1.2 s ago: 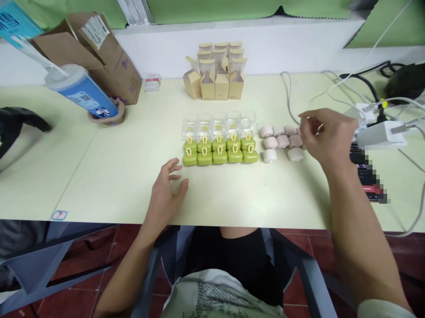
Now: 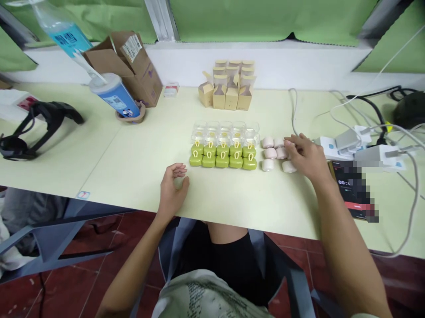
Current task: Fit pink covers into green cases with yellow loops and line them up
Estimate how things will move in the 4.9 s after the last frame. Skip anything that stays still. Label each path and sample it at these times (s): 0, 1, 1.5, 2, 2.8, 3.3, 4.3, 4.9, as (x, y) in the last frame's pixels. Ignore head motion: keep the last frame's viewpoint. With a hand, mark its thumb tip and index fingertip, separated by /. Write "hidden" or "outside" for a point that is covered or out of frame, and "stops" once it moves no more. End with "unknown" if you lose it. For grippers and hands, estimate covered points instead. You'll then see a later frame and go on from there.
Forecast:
bunch of pink covers: (279, 148) (292, 150) (288, 153) (287, 152) (287, 151) (301, 140) (214, 185) (212, 185)
left hand: (187, 176)/(182, 166) (277, 154)/(282, 139) (277, 158)/(282, 156) (276, 160)/(287, 157) (279, 159)/(290, 149) unknown
right hand: (286, 142)/(280, 142) (294, 161)/(288, 137) unknown

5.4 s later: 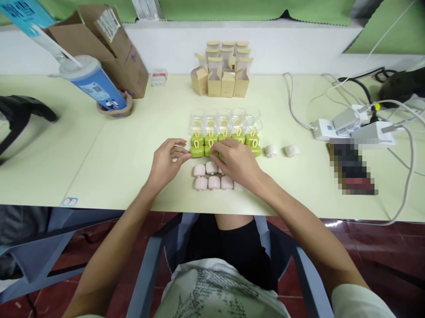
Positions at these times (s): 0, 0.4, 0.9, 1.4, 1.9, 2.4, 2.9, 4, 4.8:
pale pink cover: (271, 151) (271, 151) (271, 151) (272, 151) (258, 171) (248, 170) hidden hidden (251, 167)
pale pink cover: (291, 151) (291, 151) (291, 150) (275, 166) (261, 186) (252, 185) (250, 185) hidden (255, 182)
left hand: (190, 153)/(185, 144) (184, 108)/(189, 107) (188, 110)/(192, 106) (183, 114)/(183, 103) (240, 191)/(242, 175) (241, 192)/(240, 180) (217, 197)/(215, 167) (227, 185)/(228, 163) (205, 186)/(209, 178)

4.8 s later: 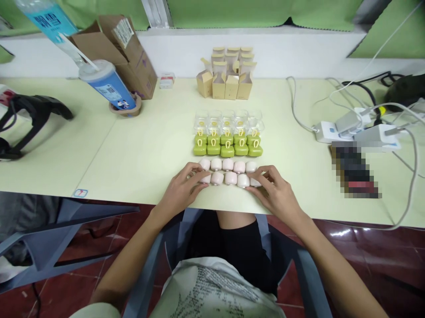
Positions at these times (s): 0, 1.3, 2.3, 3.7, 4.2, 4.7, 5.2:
left hand: (206, 182)/(211, 174) (207, 183)/(208, 175) (206, 181)/(204, 172) (214, 186)/(208, 164) (218, 183)/(222, 164) (235, 191)/(238, 166) (228, 178)/(230, 160)
right hand: (248, 185)/(248, 176) (228, 181)/(228, 172) (219, 182)/(216, 174) (220, 183)/(217, 165) (231, 182)/(230, 172) (246, 190)/(247, 163) (250, 186)/(251, 160)

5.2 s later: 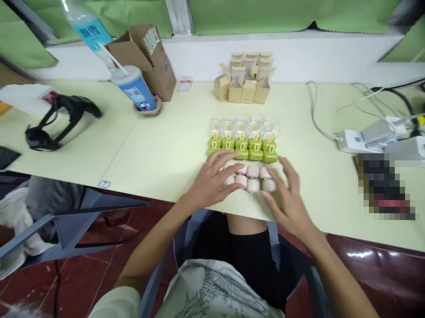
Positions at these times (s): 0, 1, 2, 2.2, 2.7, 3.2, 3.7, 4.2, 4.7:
green case with yellow loop: (215, 141) (215, 140) (217, 140) (217, 140) (219, 139) (219, 136) stops
left hand: (242, 182)/(245, 164) (209, 110)/(215, 108) (210, 108)/(217, 105) (209, 109)/(217, 104) (219, 152)/(209, 125) (222, 155)/(212, 130) (222, 153)/(214, 129) (222, 152)/(214, 129) (215, 158)/(210, 139)
right hand: (264, 192)/(268, 166) (276, 117)/(276, 110) (280, 114)/(279, 107) (278, 114)/(279, 108) (271, 149)/(284, 129) (258, 157)/(279, 131) (259, 152)/(279, 130) (245, 148)/(274, 115) (278, 162)/(277, 157)

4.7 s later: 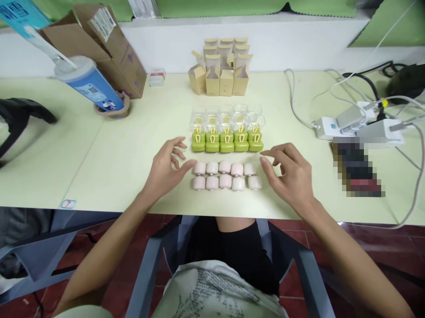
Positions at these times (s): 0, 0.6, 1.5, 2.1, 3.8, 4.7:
pale pink cover: (250, 169) (251, 169) (252, 168) (267, 128) (209, 242) (257, 124)
green case with yellow loop: (198, 146) (198, 146) (200, 147) (197, 154) (193, 157) (193, 157)
green case with yellow loop: (199, 135) (199, 135) (199, 135) (199, 135) (197, 142) (192, 145)
left hand: (195, 160)/(187, 140) (230, 199)/(230, 164) (202, 147)/(198, 150) (201, 140)/(196, 144) (198, 139)/(198, 135) (197, 141)/(199, 136)
right hand: (259, 159)/(258, 153) (229, 196)/(227, 165) (243, 169)/(247, 168) (275, 122)/(256, 115) (196, 271)/(196, 233) (251, 134)/(249, 119)

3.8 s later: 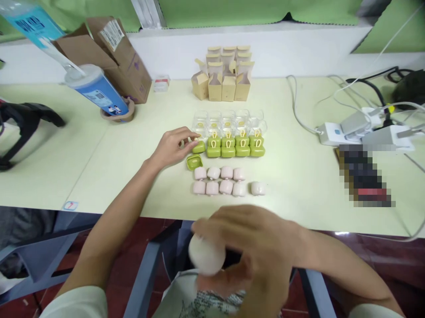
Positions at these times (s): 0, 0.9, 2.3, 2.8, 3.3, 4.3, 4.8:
pale pink cover: (207, 252) (258, 130) hidden (213, 176) (219, 140) (220, 148) (220, 148)
green case with yellow loop: (199, 147) (193, 150) (205, 126) (208, 128) (212, 143) (216, 149) (219, 150)
left hand: (199, 144)/(199, 140) (198, 146)/(200, 141) (203, 129)/(204, 118) (209, 141)/(204, 129) (220, 159)/(209, 138) (214, 176)/(205, 137) (219, 174)/(211, 144)
right hand: (192, 283)/(194, 242) (252, 140)/(249, 126) unknown

